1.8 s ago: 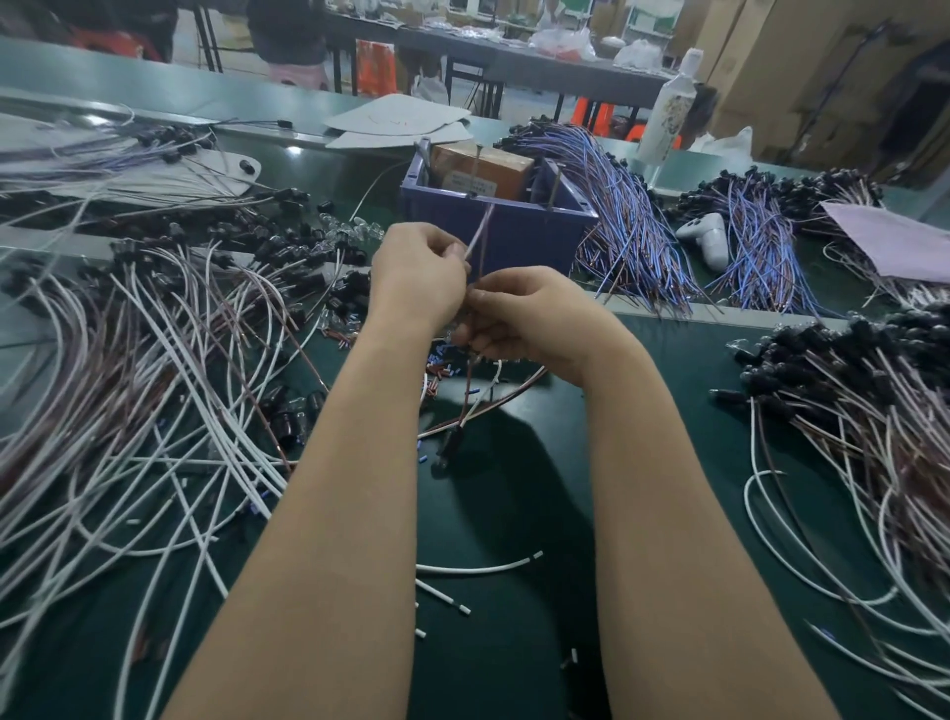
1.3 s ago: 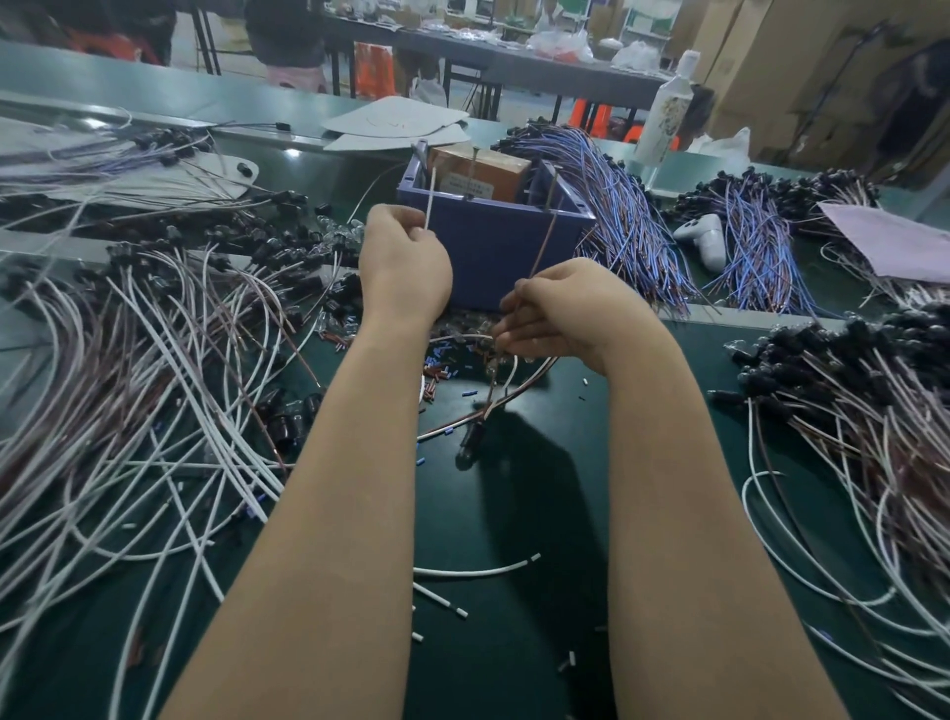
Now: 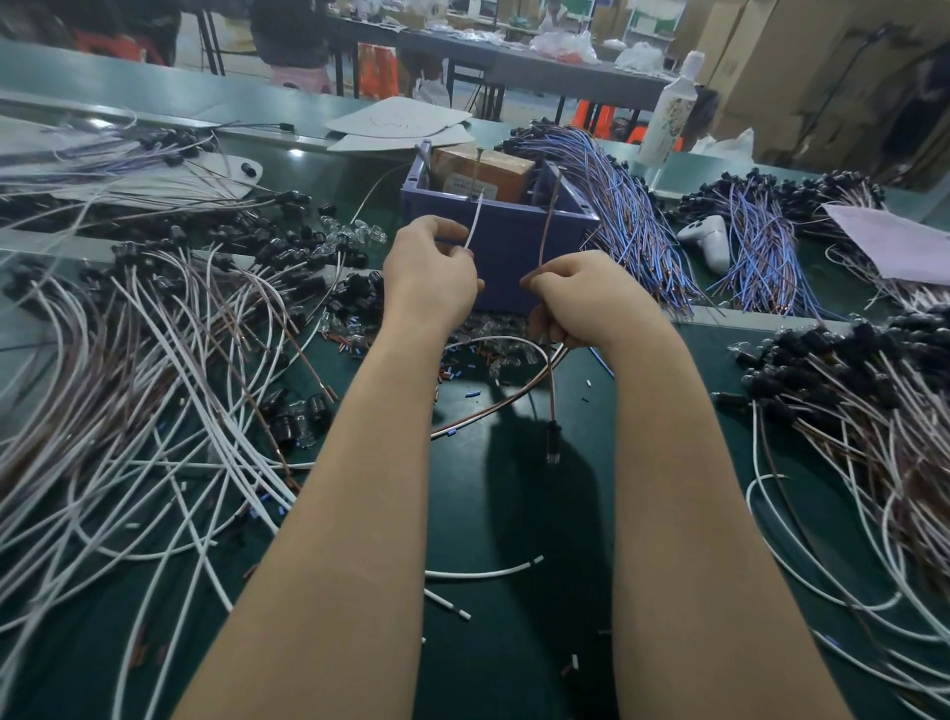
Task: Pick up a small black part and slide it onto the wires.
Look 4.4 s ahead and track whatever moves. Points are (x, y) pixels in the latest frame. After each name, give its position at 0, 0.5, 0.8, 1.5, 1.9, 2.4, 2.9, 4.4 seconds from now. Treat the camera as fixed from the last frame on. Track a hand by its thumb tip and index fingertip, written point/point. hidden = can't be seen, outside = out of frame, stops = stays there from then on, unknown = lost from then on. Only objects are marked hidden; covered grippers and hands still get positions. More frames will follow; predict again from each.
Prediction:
white and brown wire pair with black socket: (543, 364) (542, 364) (544, 363) (546, 363) (543, 363) (542, 363) (544, 365) (565, 341)
left hand: (455, 252)/(467, 234) (445, 256)/(454, 218) (450, 251)/(464, 215) (453, 248)/(469, 213) (459, 250)/(472, 213) (448, 248)/(457, 209) (455, 253)/(469, 214) (562, 357)/(552, 353)
right hand: (538, 279)/(519, 299) (539, 287)/(523, 289) (535, 282)/(515, 280) (540, 277)/(520, 244) (540, 280)/(523, 249) (543, 282)/(520, 256) (539, 280)/(520, 252) (596, 252)/(578, 264)

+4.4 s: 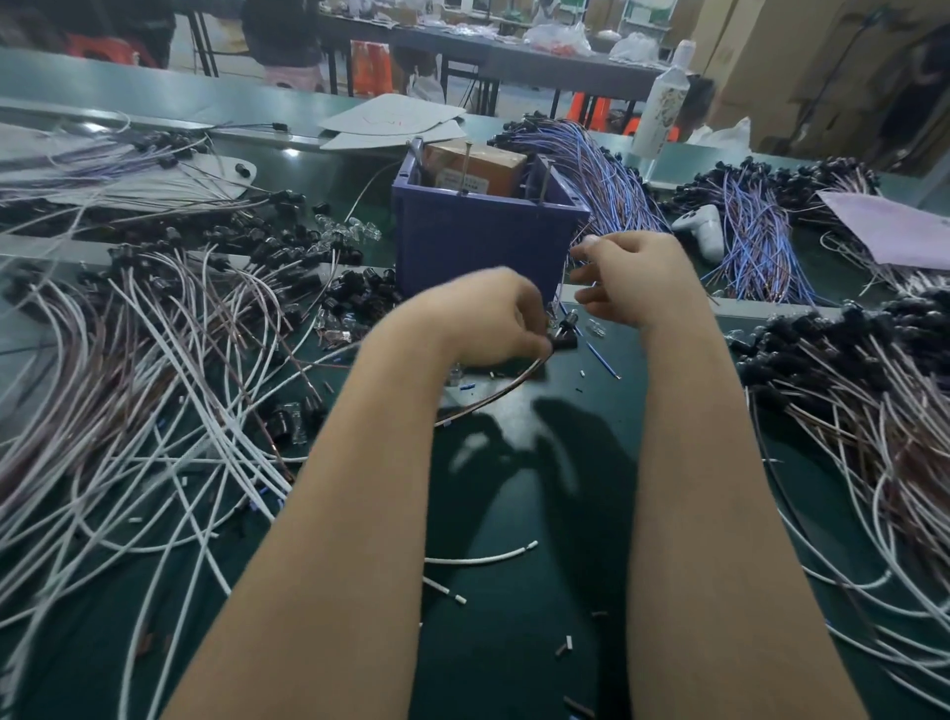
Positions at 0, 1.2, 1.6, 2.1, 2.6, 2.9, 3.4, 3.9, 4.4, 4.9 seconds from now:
white and brown wire pair with black socket: (555, 330) (514, 251) (520, 246) (523, 227) (522, 225) (479, 188) (448, 173) (462, 197) (475, 234) (473, 239)
small clear bulb: hidden hidden hidden hidden hidden hidden hidden hidden (501, 239) (495, 214)
left hand: (552, 345)/(542, 341) (517, 251)/(501, 287) (522, 240)/(519, 270) (524, 220)/(517, 253) (530, 210)/(523, 246) (485, 187)/(487, 194) (450, 174)/(456, 179) (467, 202)/(468, 191) (485, 241)/(485, 223) (476, 254)/(485, 234)
right hand: (584, 241)/(567, 254) (532, 225)/(524, 256) (519, 229)/(524, 252) (525, 206)/(527, 233) (576, 226)/(570, 252) (530, 304)/(514, 296) (456, 321)/(439, 313) (439, 324)/(442, 313) (500, 248)/(492, 235) (501, 201)/(509, 199)

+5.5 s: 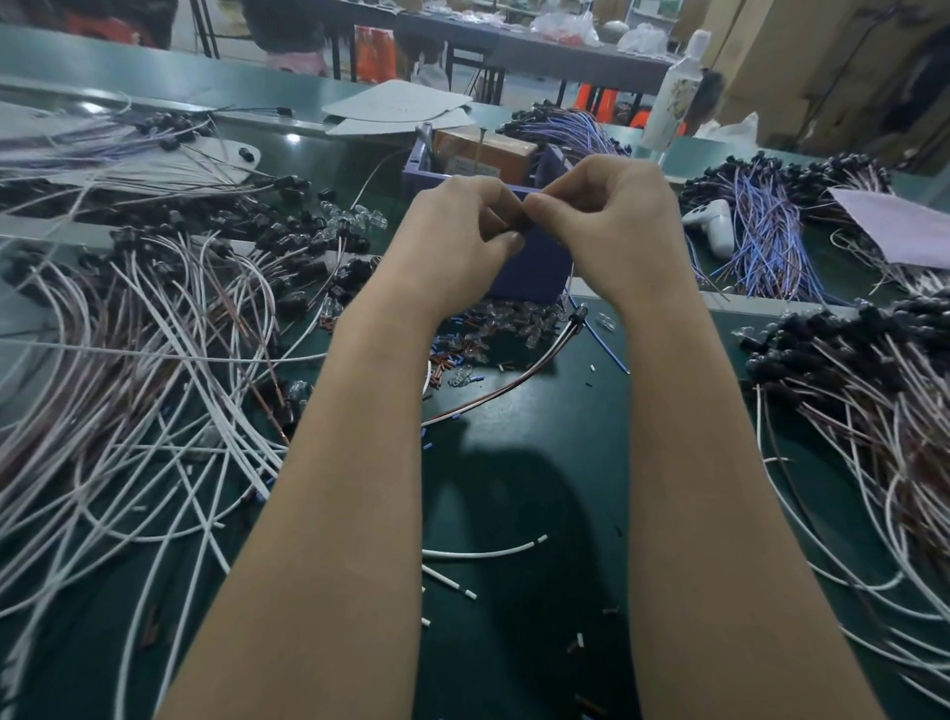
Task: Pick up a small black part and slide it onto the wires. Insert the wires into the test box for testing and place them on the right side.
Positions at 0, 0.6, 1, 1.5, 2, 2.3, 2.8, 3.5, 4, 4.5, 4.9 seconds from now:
white and brown wire pair with black socket: (517, 223) (520, 228) (514, 243) (474, 285) (489, 206) (481, 199) (491, 205) (528, 211) (516, 216) (552, 193) (477, 258)
small clear bulb: (524, 209) (526, 218) (542, 243) (559, 269) hidden hidden hidden hidden hidden hidden hidden
small clear bulb: hidden hidden hidden hidden hidden hidden (511, 191) (538, 200) hidden hidden hidden
left hand: (520, 235)/(527, 219) (515, 235)/(518, 239) (522, 247)/(519, 255) (510, 253)/(513, 268) (484, 221)/(499, 199) (485, 214)/(492, 190) (486, 222)/(501, 203) (522, 216)/(530, 212) (508, 222)/(517, 224) (523, 156)/(538, 218) (452, 183)/(482, 208)
right hand: (523, 194)/(530, 201) (524, 210)/(531, 229) (518, 227)/(512, 242) (563, 251)/(556, 273) (487, 325)/(478, 308) (489, 309)/(485, 303) (523, 188)/(523, 176) (543, 186)/(543, 185) (526, 203)/(526, 208) (597, 182)/(593, 200) (510, 269)/(506, 307)

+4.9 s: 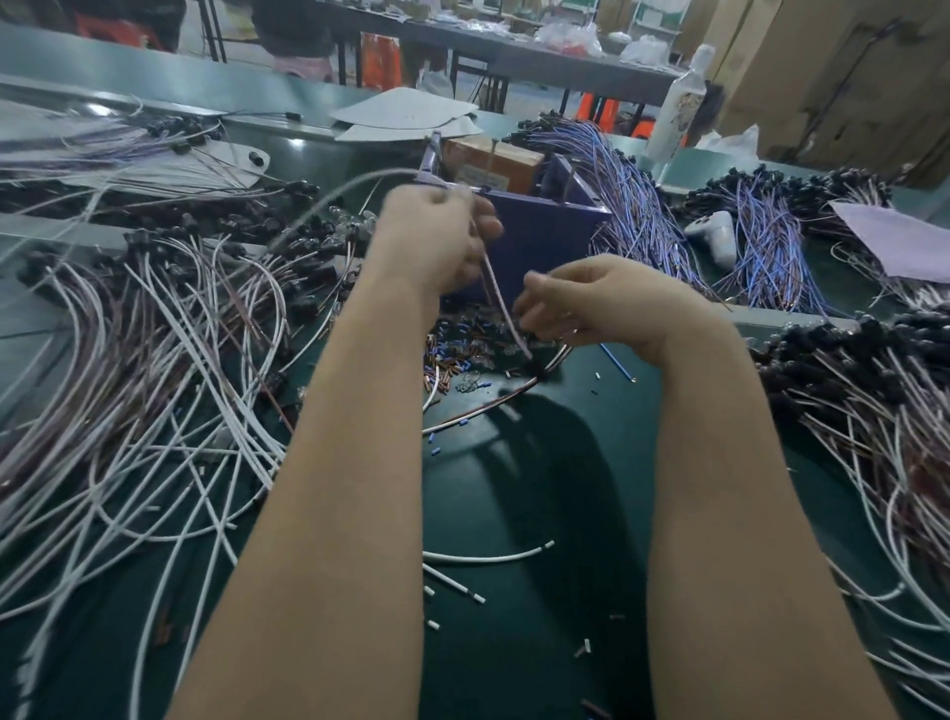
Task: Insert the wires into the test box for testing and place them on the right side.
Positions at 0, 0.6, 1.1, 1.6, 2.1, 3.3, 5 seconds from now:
white and brown wire pair with black socket: (487, 267) (526, 335) (519, 338) (496, 373) (495, 372) (533, 372) (527, 400)
left hand: (464, 194)/(493, 219) (432, 189)/(453, 222) (474, 230)/(501, 264) (456, 252)/(479, 283) (416, 224)/(443, 249) (475, 263)/(493, 297) (489, 249)/(509, 289)
right hand: (518, 277)/(514, 315) (499, 286)/(491, 320) (523, 290)/(509, 303) (568, 245)/(574, 248) (580, 248)/(581, 235) (592, 257)/(571, 222) (587, 241)/(587, 221)

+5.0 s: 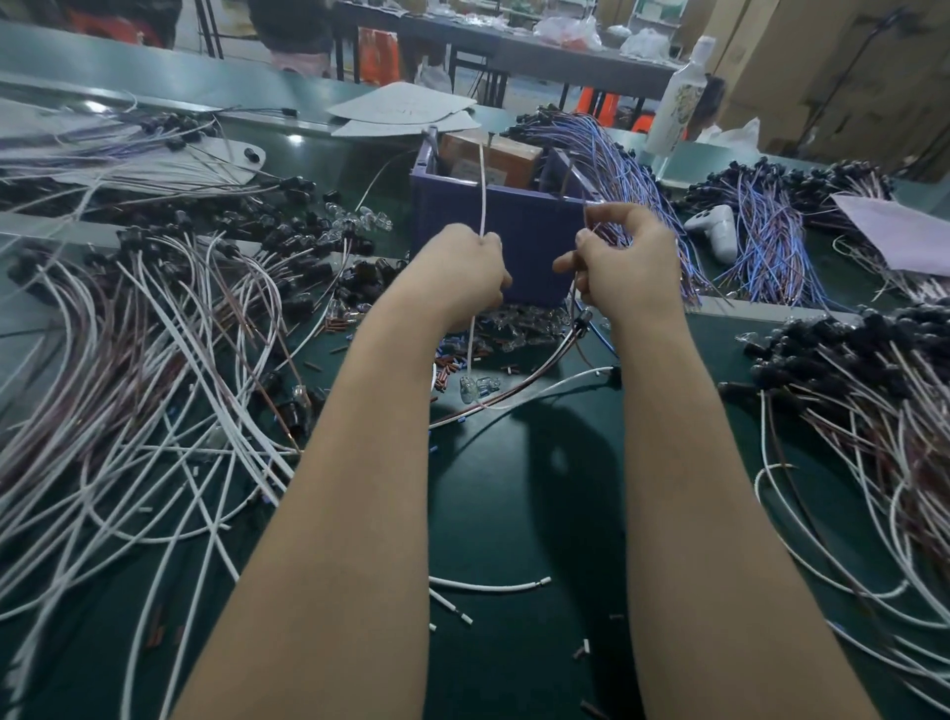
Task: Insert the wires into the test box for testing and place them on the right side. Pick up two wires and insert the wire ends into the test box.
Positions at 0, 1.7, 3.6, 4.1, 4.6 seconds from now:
white and brown wire pair with black socket: (527, 395) (542, 401) hidden (162, 158) (430, 189)
left hand: (487, 241)/(508, 283) (522, 264)/(532, 318) unknown
right hand: (587, 233)/(587, 212) (598, 262)/(573, 210) unknown

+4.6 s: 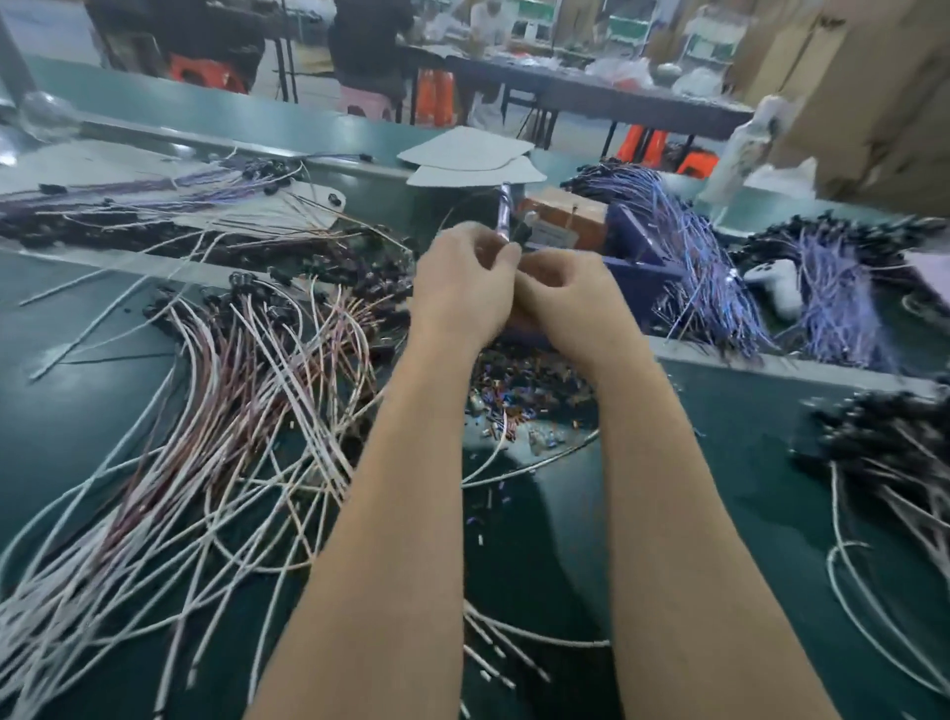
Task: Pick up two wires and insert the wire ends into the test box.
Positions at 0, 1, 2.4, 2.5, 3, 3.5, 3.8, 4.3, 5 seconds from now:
white and brown wire pair with black socket: (512, 255) (582, 298) (584, 256) (582, 262) (598, 281) (598, 271) (596, 280) (582, 278) (589, 282)
left hand: (509, 242)/(511, 245) (582, 307)/(582, 312) (580, 274)/(593, 251) (588, 278)/(587, 261) (595, 282)/(601, 299) (609, 276)/(599, 286) (604, 285)/(588, 299) (578, 288)/(580, 268) (580, 295)/(589, 279)
right hand: (514, 275)/(503, 288) (582, 281)/(583, 286) (583, 267)/(591, 259) (588, 262)/(593, 263) (600, 252)/(607, 265) (596, 255)/(596, 267) (598, 257)/(598, 269) (618, 274)/(602, 260) (605, 274)/(599, 266)

